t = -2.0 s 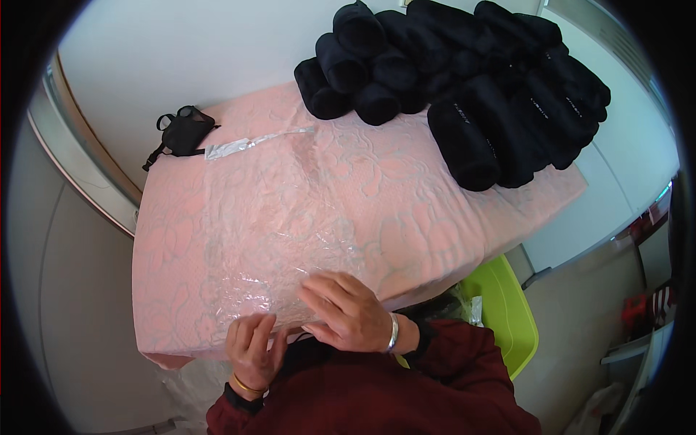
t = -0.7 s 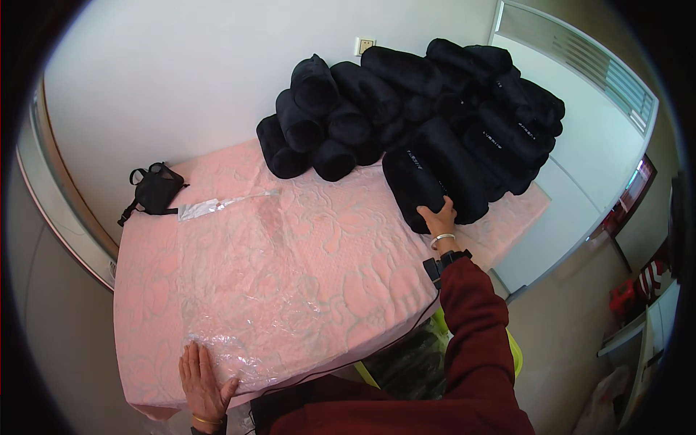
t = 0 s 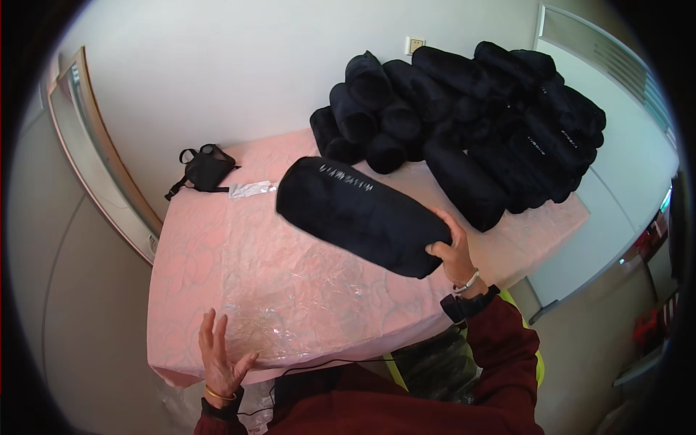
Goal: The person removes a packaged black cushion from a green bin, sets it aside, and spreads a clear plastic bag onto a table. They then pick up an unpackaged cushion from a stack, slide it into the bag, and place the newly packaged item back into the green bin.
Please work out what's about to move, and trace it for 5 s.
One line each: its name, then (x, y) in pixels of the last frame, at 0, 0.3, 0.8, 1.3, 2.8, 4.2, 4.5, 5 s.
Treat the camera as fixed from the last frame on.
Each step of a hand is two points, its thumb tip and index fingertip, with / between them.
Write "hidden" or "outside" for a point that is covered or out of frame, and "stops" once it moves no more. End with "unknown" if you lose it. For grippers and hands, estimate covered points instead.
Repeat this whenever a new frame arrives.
black cylindrical cushion with white lettering: (361, 216) (294, 319) (290, 308) (284, 308) (294, 355) (223, 333) (218, 334) (199, 334)
clear plastic bag with white handle strip: (294, 277) (294, 277) (294, 277) (294, 277) (294, 277) (292, 270) (309, 269) (294, 299)
left hand: (259, 355)/(224, 318) (234, 370)/(191, 305) (294, 367)/(252, 303) (284, 371)/(238, 317) (267, 397)/(275, 363) (193, 410)/(194, 383) (190, 410)/(191, 384) (181, 410)/(178, 386)
right hand: (431, 244)/(429, 209) (377, 315)/(348, 277) (327, 348)/(295, 289) (359, 343)/(332, 272) (361, 314)/(333, 317) (344, 279)/(345, 266) (365, 280)/(365, 273) (304, 362)/(308, 344)

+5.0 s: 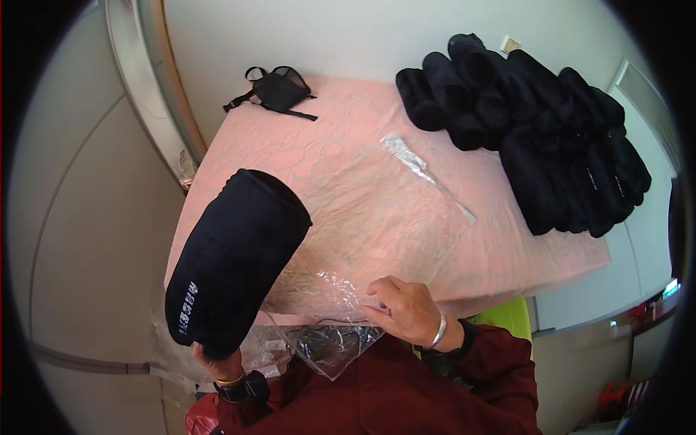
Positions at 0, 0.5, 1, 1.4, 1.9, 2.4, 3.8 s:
black cylindrical cushion with white lettering: (236, 261) (217, 268) (216, 274) (239, 294) (266, 272) (362, 229) (381, 227)
clear plastic bag with white handle strip: (364, 245) (353, 240) (357, 239) (361, 227) (377, 223) (376, 224) (367, 229)
left hand: (191, 345)/(194, 318) (184, 356)/(183, 328) (181, 362)/(180, 333) (192, 369)/(192, 341) (204, 324)/(211, 298) (295, 280)/(310, 267) (308, 329)/(296, 312)
right hand: (363, 314)/(373, 295) (313, 312)/(312, 285) (336, 271)/(336, 267) (353, 247)/(352, 243) (342, 255)/(341, 254) (323, 296)/(321, 292) (431, 241)/(435, 184)

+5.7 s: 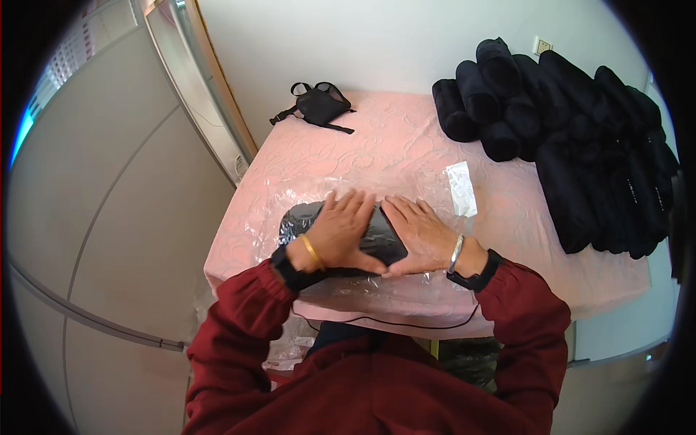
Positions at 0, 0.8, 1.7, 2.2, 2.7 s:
black cylindrical cushion with white lettering: (346, 236) (363, 245) (373, 228) (497, 333) (487, 371)
clear plastic bag with white handle strip: (359, 233) (368, 238) (388, 231) (508, 332) (491, 368)
left hand: (378, 275)/(370, 194) (306, 294)/(321, 215) (319, 264)/(320, 202) (420, 344)/(447, 289) (428, 358)/(462, 348)
right hand: (390, 272)/(385, 204) (407, 297)/(391, 221) (426, 334)/(447, 317) (470, 361)/(478, 330) (485, 381)/(484, 374)

